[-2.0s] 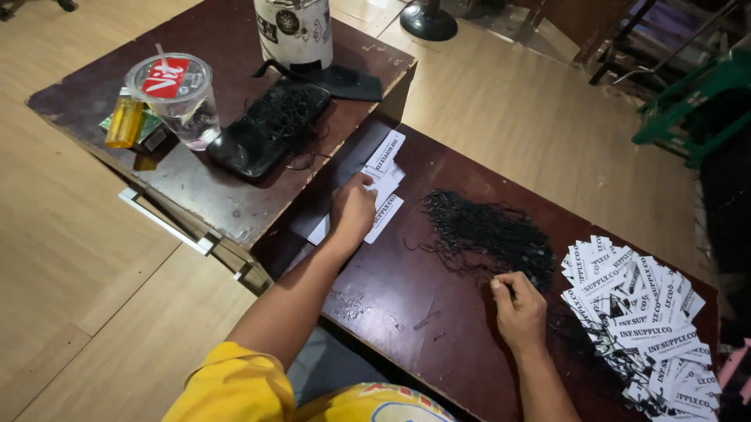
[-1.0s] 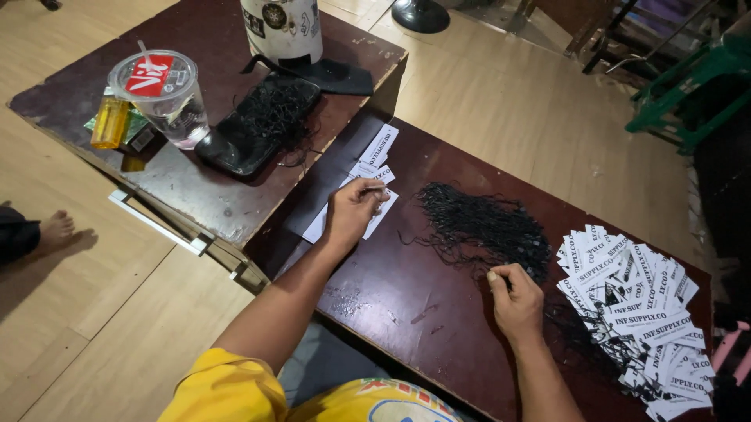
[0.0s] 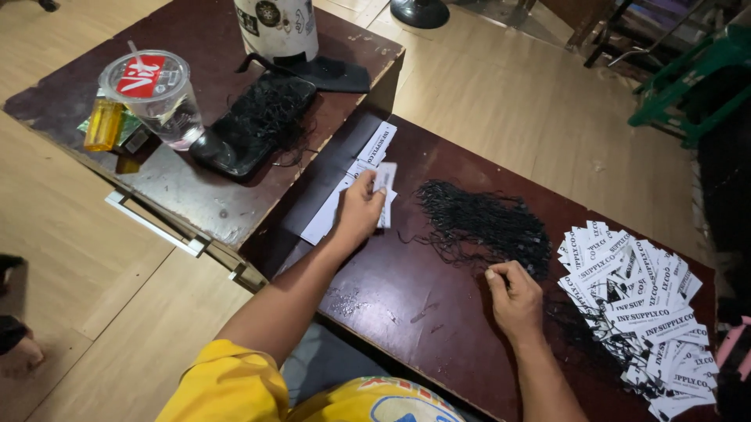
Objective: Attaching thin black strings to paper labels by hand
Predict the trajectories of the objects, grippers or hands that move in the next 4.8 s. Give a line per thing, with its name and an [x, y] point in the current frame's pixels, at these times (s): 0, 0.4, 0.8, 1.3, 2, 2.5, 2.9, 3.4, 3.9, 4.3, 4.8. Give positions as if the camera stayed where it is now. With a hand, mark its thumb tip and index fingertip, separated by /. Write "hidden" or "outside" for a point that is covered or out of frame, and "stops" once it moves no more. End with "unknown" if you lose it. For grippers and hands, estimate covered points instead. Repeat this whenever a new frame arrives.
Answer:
white printed paper label: [385, 193] [448, 245] [500, 251] [500, 267] [502, 260] [510, 280] [501, 278] [536, 249] [547, 240] [542, 240] [562, 248]
thin black string: [482, 271] [484, 268] [509, 266] [515, 268] [510, 267] [499, 263] [493, 266] [498, 252] [500, 258] stops
left hand: [381, 192]/[384, 182] [451, 238]/[467, 223] [500, 253]/[512, 247] [510, 264]/[518, 254] [510, 256]/[519, 246] [501, 258]/[504, 259] [501, 252]/[502, 257] [484, 215]/[484, 218] [485, 244]/[477, 243] [491, 228]/[490, 229] [482, 217]/[476, 224]
right hand: [492, 270]/[489, 272] [494, 268]/[491, 270] [519, 264]/[514, 267] [527, 265]/[522, 267] [525, 253]/[523, 255] [509, 259]/[508, 260] [515, 259]/[514, 248] [521, 258]/[517, 266] [529, 257]/[528, 262] [526, 258]/[524, 260] [539, 260]/[533, 264]

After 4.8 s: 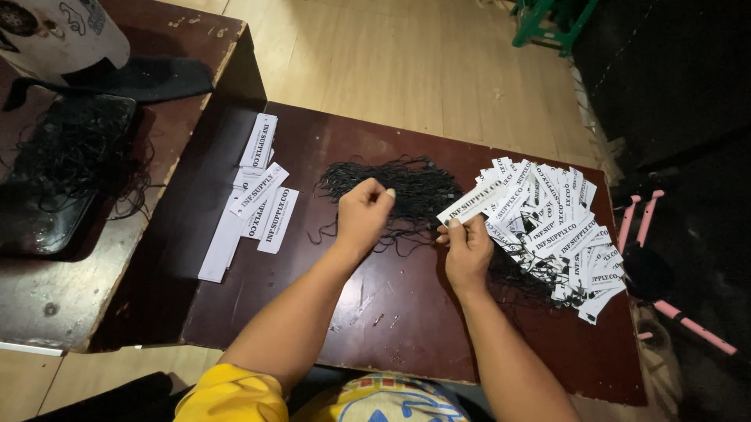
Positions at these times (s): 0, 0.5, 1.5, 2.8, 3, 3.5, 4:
white printed paper label: [472, 202] [518, 201] hidden hidden hidden hidden hidden
thin black string: [422, 225] [495, 247] hidden hidden hidden hidden hidden
thin black string: hidden hidden hidden hidden [448, 234] [482, 223] [443, 236]
left hand: [390, 194]/[387, 202] [395, 195]/[395, 183] [423, 242]/[423, 236] [416, 223]/[414, 218] [434, 248]/[440, 211] [387, 190]/[392, 189] [399, 210]/[405, 195]
right hand: [455, 220]/[451, 225] [511, 229]/[519, 224] [462, 253]/[459, 246] [455, 249]/[463, 250] [454, 237]/[456, 234] [495, 224]/[494, 218] [449, 242]/[445, 238]

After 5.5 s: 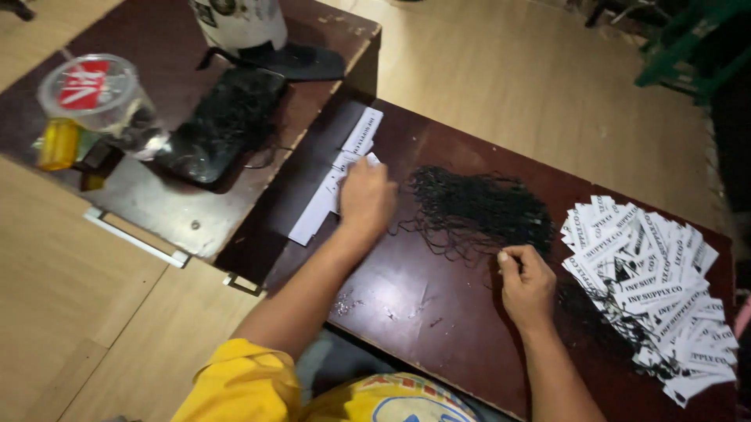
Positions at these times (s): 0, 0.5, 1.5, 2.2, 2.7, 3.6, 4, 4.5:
white printed paper label: [365, 164] [366, 170] [440, 260] [449, 243] [459, 268] [496, 237] [579, 229] [716, 289]
thin black string: [496, 252] [494, 256] [452, 276] [477, 252] [479, 255] [468, 249] [526, 259] [654, 315]
left hand: [391, 186]/[380, 177] [347, 180]/[351, 175] [434, 238]/[444, 231] [458, 225]/[464, 213] [472, 245]/[480, 244] [430, 200]/[430, 203] [428, 192]/[421, 197] [463, 241]/[469, 232]
right hand: [505, 254]/[503, 255] [502, 256]/[500, 256] [460, 272]/[457, 277] [487, 251]/[483, 253] [487, 252]/[484, 256] [491, 254]/[494, 255] [552, 252]/[545, 252] [680, 313]/[704, 307]

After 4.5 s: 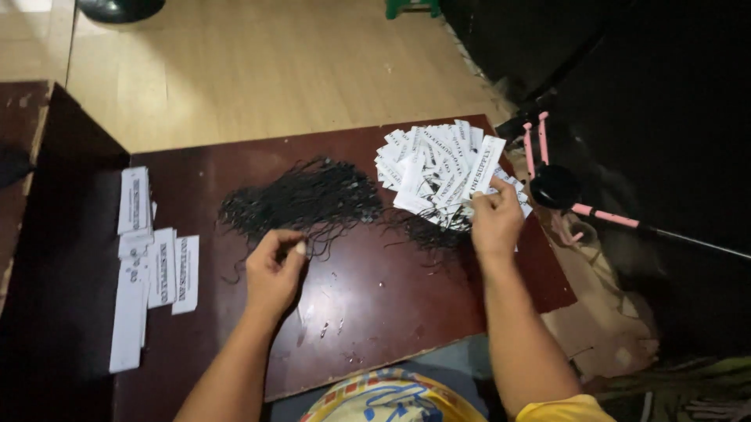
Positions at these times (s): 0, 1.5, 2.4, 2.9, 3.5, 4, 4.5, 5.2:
white printed paper label: [483, 168] [466, 184] stops
thin black string: hidden [327, 253] [348, 228] [380, 212] [328, 259] [331, 253] [322, 265] [322, 263]
left hand: [302, 247]/[302, 236] [331, 259]/[329, 241] [289, 233]/[269, 212] [293, 237]/[290, 239] [332, 265]/[323, 257] [322, 256]/[318, 249] [325, 261]/[320, 245] [178, 286]/[138, 291]
right hand: [480, 195]/[490, 181] [333, 246]/[332, 243] [355, 226]/[354, 228] [395, 202]/[392, 198] [329, 265]/[313, 243] [339, 240]/[337, 242] [325, 268]/[323, 267] [329, 256]/[330, 259]

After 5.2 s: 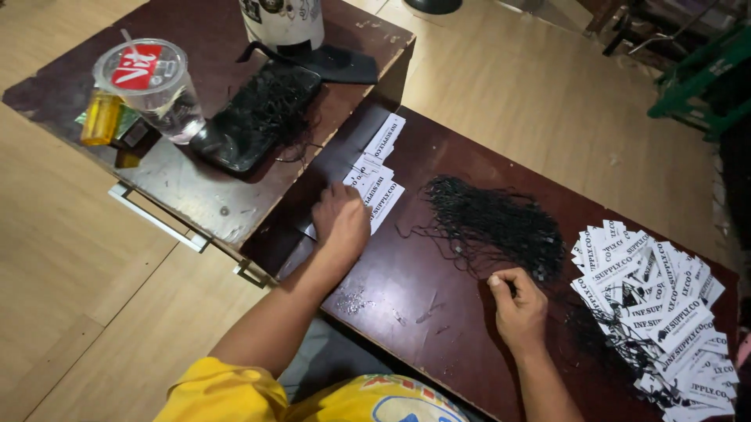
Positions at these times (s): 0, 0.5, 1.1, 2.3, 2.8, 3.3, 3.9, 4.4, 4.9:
white printed paper label: [317, 226] [333, 214] [352, 200] [396, 197] [474, 271] [483, 251] [474, 267] [490, 257] [485, 279]
thin black string: [485, 279] [484, 280] [485, 279] [486, 279] [487, 285] [489, 289] [485, 292] [493, 284] [506, 277]
left hand: [370, 211]/[348, 195] [346, 206]/[348, 202] [351, 204]/[355, 198] [389, 193]/[385, 200] [468, 261]/[480, 256] [496, 239]/[498, 222] [487, 229]/[488, 230] [497, 243]/[506, 229] [507, 276]/[518, 262]
right hand: [496, 279]/[493, 281] [495, 279]/[493, 282] [495, 279]/[492, 283] [496, 279]/[494, 283] [490, 281]/[489, 282] [500, 277]/[496, 276] [486, 286]/[484, 289] [497, 279]/[494, 280] [516, 275]/[511, 277]

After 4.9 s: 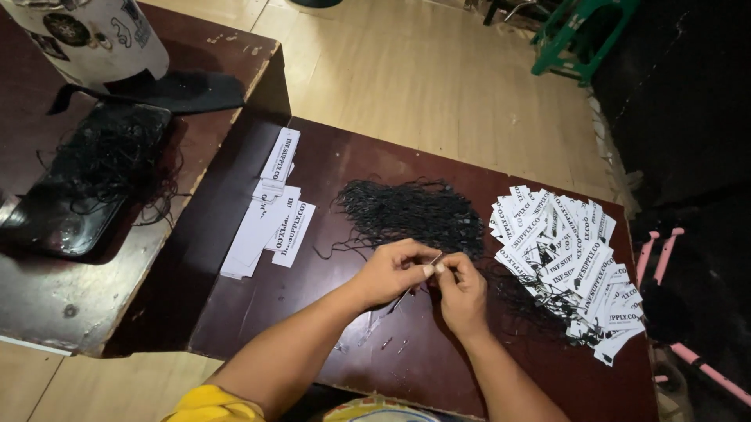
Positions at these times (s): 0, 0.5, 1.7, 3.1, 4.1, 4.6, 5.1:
white printed paper label: [415, 279] [414, 281] [414, 285] [457, 234] [510, 230] [520, 235] [622, 265]
thin black string: [434, 272] [433, 274] [434, 275] [426, 258] [476, 265] [484, 266] [574, 293]
left hand: [433, 273]/[440, 256] [431, 271]/[438, 255] [434, 272]/[440, 257] [376, 217]/[376, 219] [410, 253]/[408, 251] [415, 258]/[415, 245] [414, 258]/[416, 251]
right hand: [442, 267]/[439, 271] [442, 265]/[438, 269] [442, 264]/[440, 268] [457, 261]/[461, 264] [493, 261]/[499, 251] [493, 264]/[505, 248] [593, 290]/[606, 277]

